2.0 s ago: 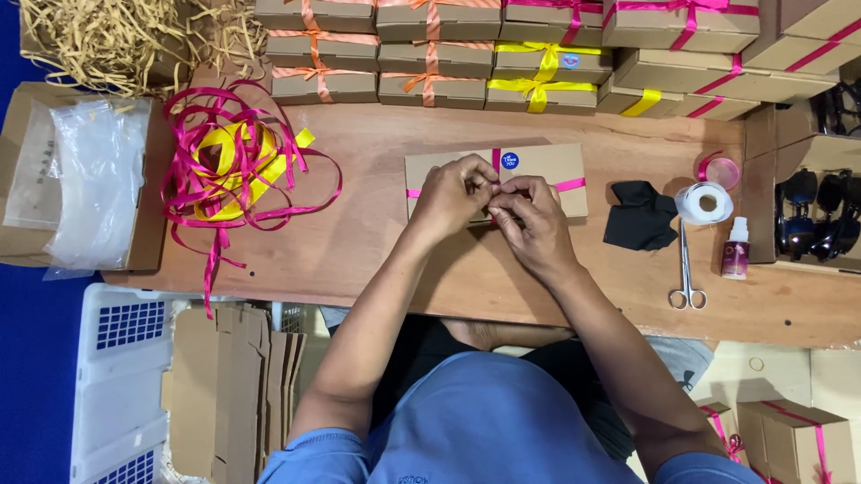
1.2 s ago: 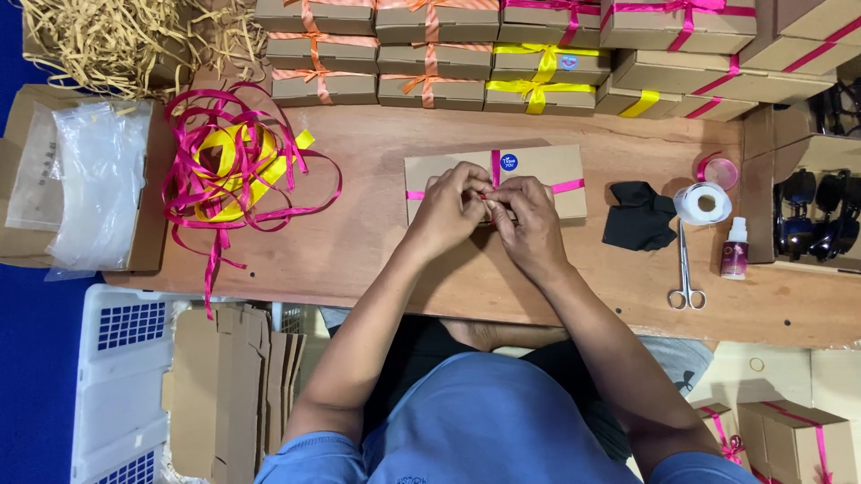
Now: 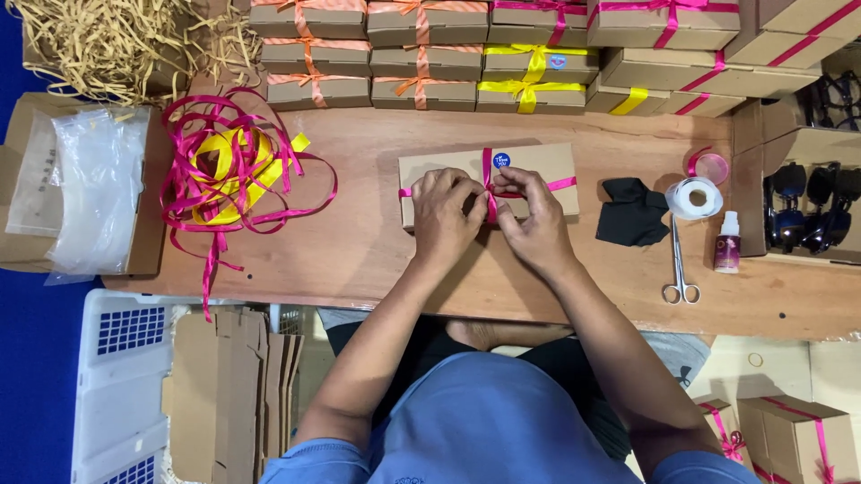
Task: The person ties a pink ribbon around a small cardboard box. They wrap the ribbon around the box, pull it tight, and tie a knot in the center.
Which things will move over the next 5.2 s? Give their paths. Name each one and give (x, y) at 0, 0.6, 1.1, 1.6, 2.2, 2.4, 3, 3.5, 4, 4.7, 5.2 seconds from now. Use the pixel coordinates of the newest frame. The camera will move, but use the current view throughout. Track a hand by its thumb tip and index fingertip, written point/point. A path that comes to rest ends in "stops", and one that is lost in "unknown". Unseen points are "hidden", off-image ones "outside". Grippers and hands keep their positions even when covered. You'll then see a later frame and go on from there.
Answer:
left hand: (484, 197)/(480, 197) (489, 196)/(486, 180) (481, 190)/(484, 186) (490, 187)/(490, 183) (481, 185)/(478, 185) (482, 187)/(477, 187) (482, 189)/(479, 191) (487, 191)/(482, 193) (493, 191)/(486, 192) (496, 202)/(493, 201) (499, 205)/(498, 206)
right hand: (502, 201)/(502, 168) (493, 201)/(501, 162) (494, 201)/(500, 163) (495, 201)/(501, 162) (492, 204)/(495, 185) (492, 203)/(503, 184) (500, 199)/(503, 201) (490, 224)/(498, 226) (489, 257)/(490, 256) (501, 198)/(509, 194) (504, 192)/(509, 189)

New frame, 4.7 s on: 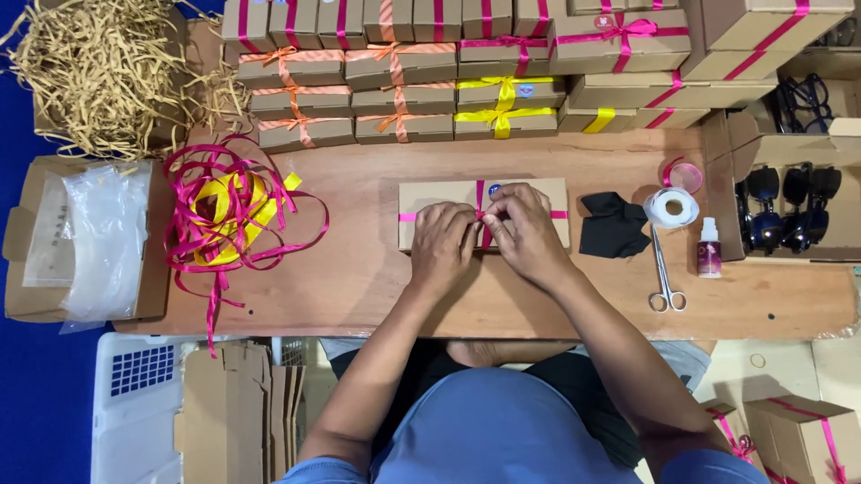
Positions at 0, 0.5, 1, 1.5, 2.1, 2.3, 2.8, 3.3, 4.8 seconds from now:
right hand: (485, 219)/(492, 215) (488, 213)/(492, 210) (485, 215)/(490, 211) (490, 214)/(491, 208) (493, 211)/(484, 205) (491, 211)/(485, 200) (490, 209)/(485, 198) (484, 211)/(480, 199) (488, 216)/(489, 214)

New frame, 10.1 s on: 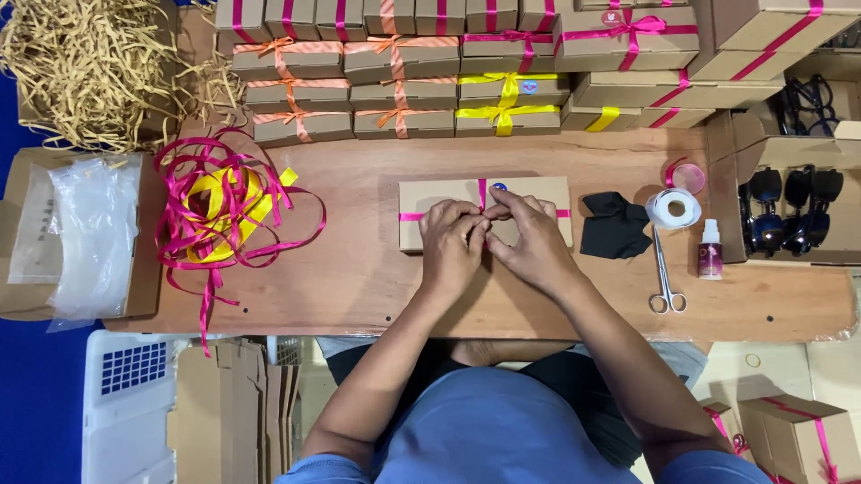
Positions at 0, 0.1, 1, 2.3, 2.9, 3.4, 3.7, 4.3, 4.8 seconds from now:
left hand: (486, 225)/(486, 225) (483, 223)/(486, 225) (478, 225)/(481, 187) (473, 217)/(469, 217) (481, 221)/(481, 215) (476, 220)/(475, 215) (476, 220)/(476, 217) (473, 218)/(470, 215) (467, 219)/(470, 214)
right hand: (489, 241)/(490, 192) (489, 238)/(489, 190) (492, 224)/(485, 202) (492, 224)/(489, 208) (487, 224)/(491, 216) (489, 221)/(490, 216) (489, 216)/(491, 210) (502, 216)/(492, 201) (488, 219)/(478, 197)

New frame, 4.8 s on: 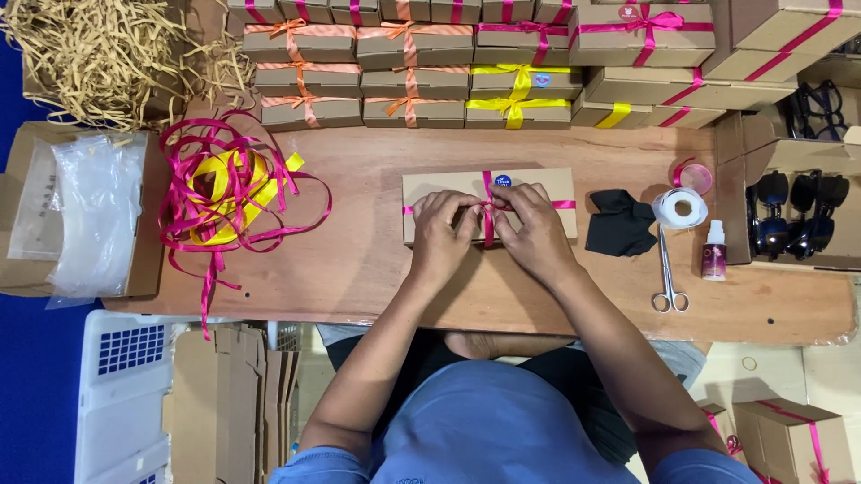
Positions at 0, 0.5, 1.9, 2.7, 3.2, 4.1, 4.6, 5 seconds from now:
right hand: (496, 212)/(487, 190) (500, 209)/(493, 189) (507, 212)/(499, 193) (485, 215)/(483, 192) (489, 228)/(487, 208) (499, 232)/(499, 223) (490, 225)/(495, 223) (489, 224)/(489, 219)

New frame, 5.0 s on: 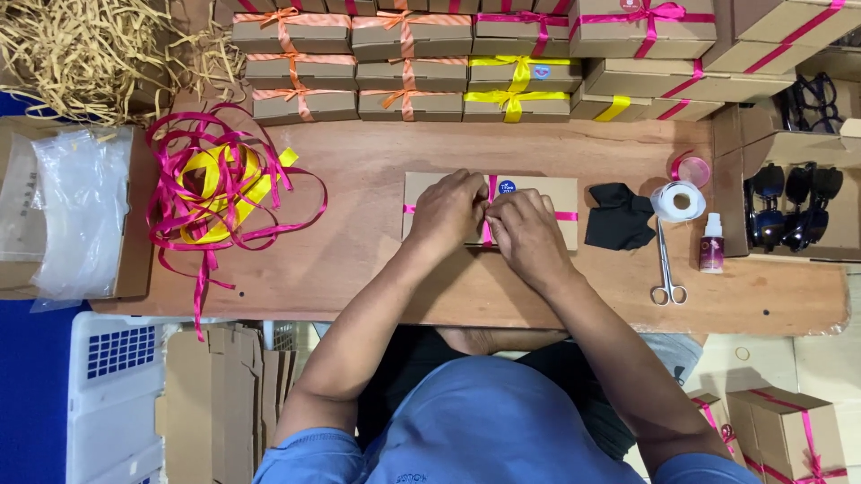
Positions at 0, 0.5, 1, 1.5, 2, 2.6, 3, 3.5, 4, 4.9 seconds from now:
left hand: (477, 209)/(479, 200) (476, 213)/(478, 208) (482, 206)/(479, 206) (469, 222)/(482, 208) (479, 208)/(481, 203) (475, 206)/(480, 197) (476, 236)/(477, 228) (481, 221)/(480, 207) (486, 214)/(484, 211) (493, 206)/(486, 208)
right hand: (489, 219)/(489, 214) (497, 219)/(489, 214) (485, 224)/(491, 214) (486, 221)/(490, 216) (486, 223)/(488, 212) (488, 214)/(493, 212) (487, 214)/(492, 213) (494, 212)/(497, 213) (497, 212)/(500, 211) (505, 211)/(500, 196)

